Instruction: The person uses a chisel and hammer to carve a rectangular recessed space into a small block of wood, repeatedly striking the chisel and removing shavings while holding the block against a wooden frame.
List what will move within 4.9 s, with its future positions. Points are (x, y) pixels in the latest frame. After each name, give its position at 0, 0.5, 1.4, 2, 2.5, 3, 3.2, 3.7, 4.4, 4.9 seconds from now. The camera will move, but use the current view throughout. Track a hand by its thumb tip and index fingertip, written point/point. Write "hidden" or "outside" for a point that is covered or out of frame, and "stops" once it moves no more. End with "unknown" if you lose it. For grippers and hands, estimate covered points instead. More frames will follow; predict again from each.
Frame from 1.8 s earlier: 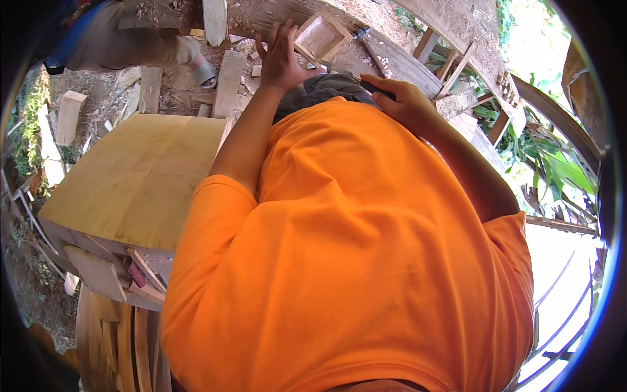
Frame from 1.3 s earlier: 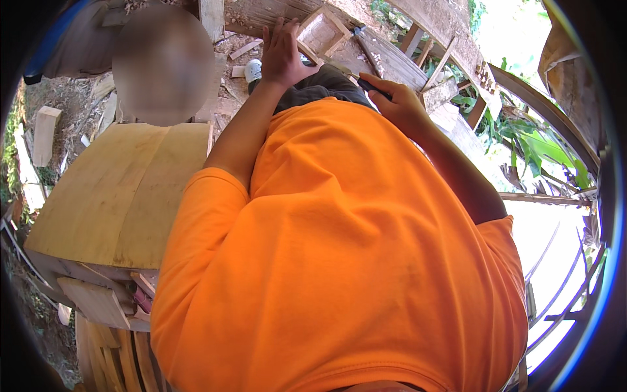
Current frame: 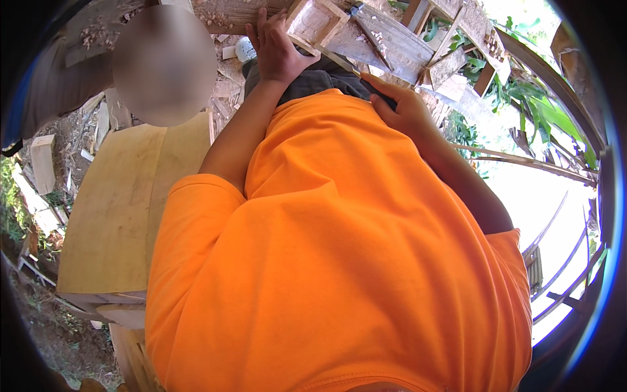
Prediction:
right hand: (373, 98)/(363, 74) (368, 99)/(360, 75) (375, 98)/(368, 75) (377, 94)/(366, 72) (370, 91)/(358, 70) (364, 93)/(357, 73) (368, 91)/(360, 73) (374, 91)/(363, 71) (377, 84)/(363, 70) (376, 84)/(357, 78)

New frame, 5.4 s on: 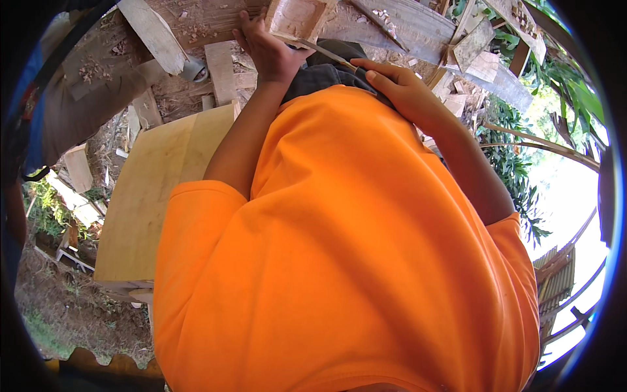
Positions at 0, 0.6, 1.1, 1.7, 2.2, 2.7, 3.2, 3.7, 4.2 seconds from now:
small wooden block with carved recess: (297, 17) (296, 13) (292, 9) (288, 12) (281, 22) (253, 30) (283, 16) stops
chisel with black and blue handle: (354, 69) (359, 61) (348, 49) (403, 29) (391, 42) (387, 37) (378, 59) (372, 43) (376, 39)
left hand: (316, 42)/(263, 17) (309, 39)/(265, 12) (302, 38)/(261, 9) (315, 31)/outside (299, 46)/outside (249, 55)/(219, 13) (281, 45)/outside (282, 39)/outside (272, 34)/(247, 14)
right hand: (367, 75)/(355, 66) (379, 73)/(359, 59) (364, 66)/(347, 46) (406, 43)/(397, 27) (395, 55)/(388, 38) (390, 52)/(383, 35) (386, 75)/(378, 50) (392, 60)/(380, 33) (399, 57)/(383, 35)

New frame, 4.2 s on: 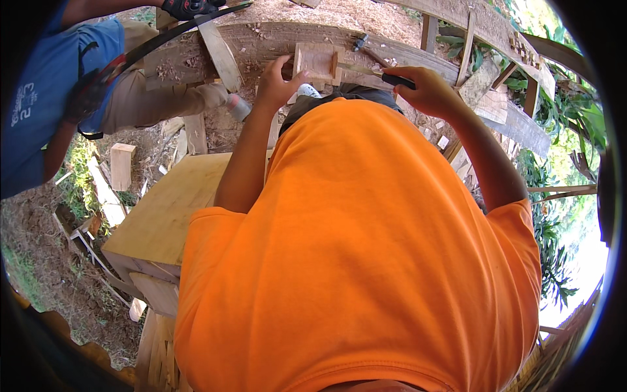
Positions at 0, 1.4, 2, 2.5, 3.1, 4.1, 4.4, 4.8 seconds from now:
small wooden block with carved recess: (317, 63) (310, 54) (309, 50) (287, 43) (296, 46) (322, 56) (323, 59) (317, 58)
chisel with black and blue handle: (381, 75) (396, 56) (402, 77) (418, 103) (390, 89) (406, 98) (386, 73) (377, 68)
left hand: (307, 75)/(290, 58) (314, 79)/(294, 37) (309, 73)/(303, 28) (220, 40)/(237, 19) (200, 23)/(213, 17) (311, 75)/(321, 29) (314, 80)/(322, 35) (322, 83)/(306, 28)
right hand: (400, 88)/(387, 72) (423, 71)/(411, 60) (407, 93)/(399, 83) (417, 115)/(411, 103) (386, 98)/(383, 86) (415, 112)/(405, 94) (397, 82)/(383, 72) (391, 82)/(374, 69)

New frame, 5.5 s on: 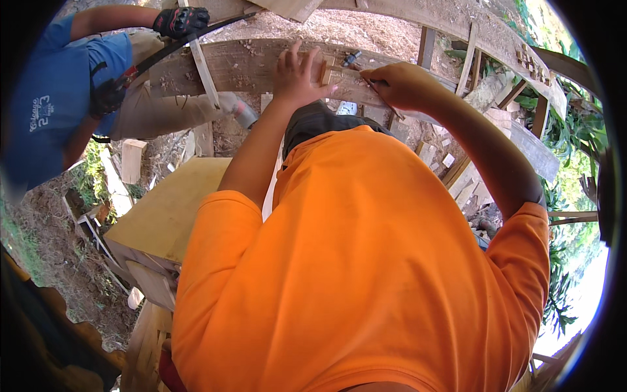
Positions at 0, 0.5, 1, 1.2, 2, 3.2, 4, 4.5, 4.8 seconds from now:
small wooden block with carved recess: (315, 71) (310, 74) (311, 76) (312, 75) (313, 73) (315, 79) (329, 90) stops
chisel with black and blue handle: (364, 75) (358, 68) (358, 67) (357, 67) (357, 65) (403, 80) (379, 57) (358, 53) (364, 55)
left hand: (333, 88)/(317, 48) (332, 80)/(317, 46) (333, 79)/(314, 48) (333, 79)/(314, 47) (333, 79)/(317, 49) (317, 101)/(305, 58) (329, 90)/(305, 61) (379, 44)/(376, 35) (385, 45)/(389, 32)
right hand: (380, 83)/(365, 75) (374, 73)/(362, 69) (371, 70)/(362, 64) (370, 70)/(361, 63) (371, 69)/(360, 63) (427, 88)/(428, 73) (392, 25)/(393, 28) (363, 12)/(367, 7) (372, 11)/(378, 6)

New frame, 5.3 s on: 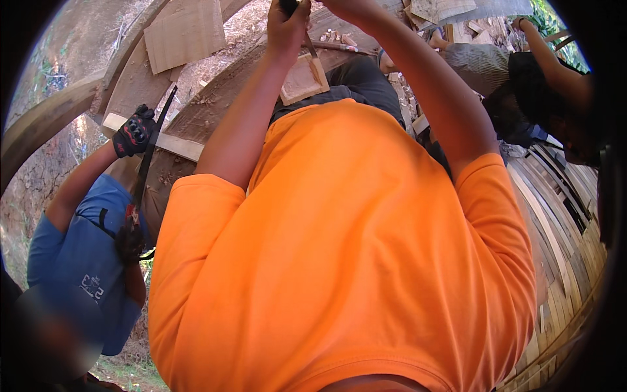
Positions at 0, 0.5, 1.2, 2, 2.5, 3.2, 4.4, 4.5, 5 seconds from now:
chisel with black and blue handle: (299, 24) (292, 25) (285, 27) (295, 19) (299, 17) (308, 13) (310, 10) stops
hammer with wooden handle: (336, 46) (325, 45) (321, 48) outside outside hidden outside stops
left hand: outside (296, 0)/(296, 9) (290, 4)/(290, 12) (310, 7)/(303, 14) (315, 6)/(311, 17) (323, 3)/(319, 8) outside/(318, 2) outside/(319, 4) outside/(323, 2)
right hand: outside (332, 37)/(335, 30) (335, 58)/(334, 48) outside outside outside outside outside outside

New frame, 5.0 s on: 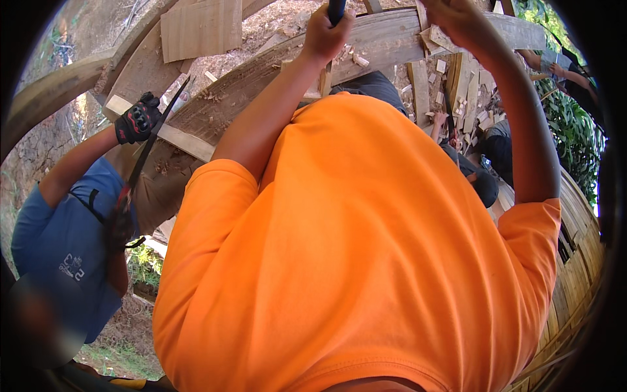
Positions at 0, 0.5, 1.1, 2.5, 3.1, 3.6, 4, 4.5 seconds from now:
chisel with black and blue handle: (334, 22) (337, 21) (338, 21) (326, 24) (323, 28) (332, 29) (340, 29) (339, 29)
hammer with wooden handle: (409, 3) (404, 2) hidden hidden hidden (390, 10) hidden hidden
left hand: (350, 9)/(347, 17) (350, 11)/(346, 20) (352, 14)/(347, 20) (339, 7)/(335, 16) (337, 11)/(333, 19) (348, 16)/(342, 23) (355, 21)/(349, 24) (354, 23)/(346, 26)
right hand: outside outside outside outside outside (402, 9)/(394, 10) outside outside

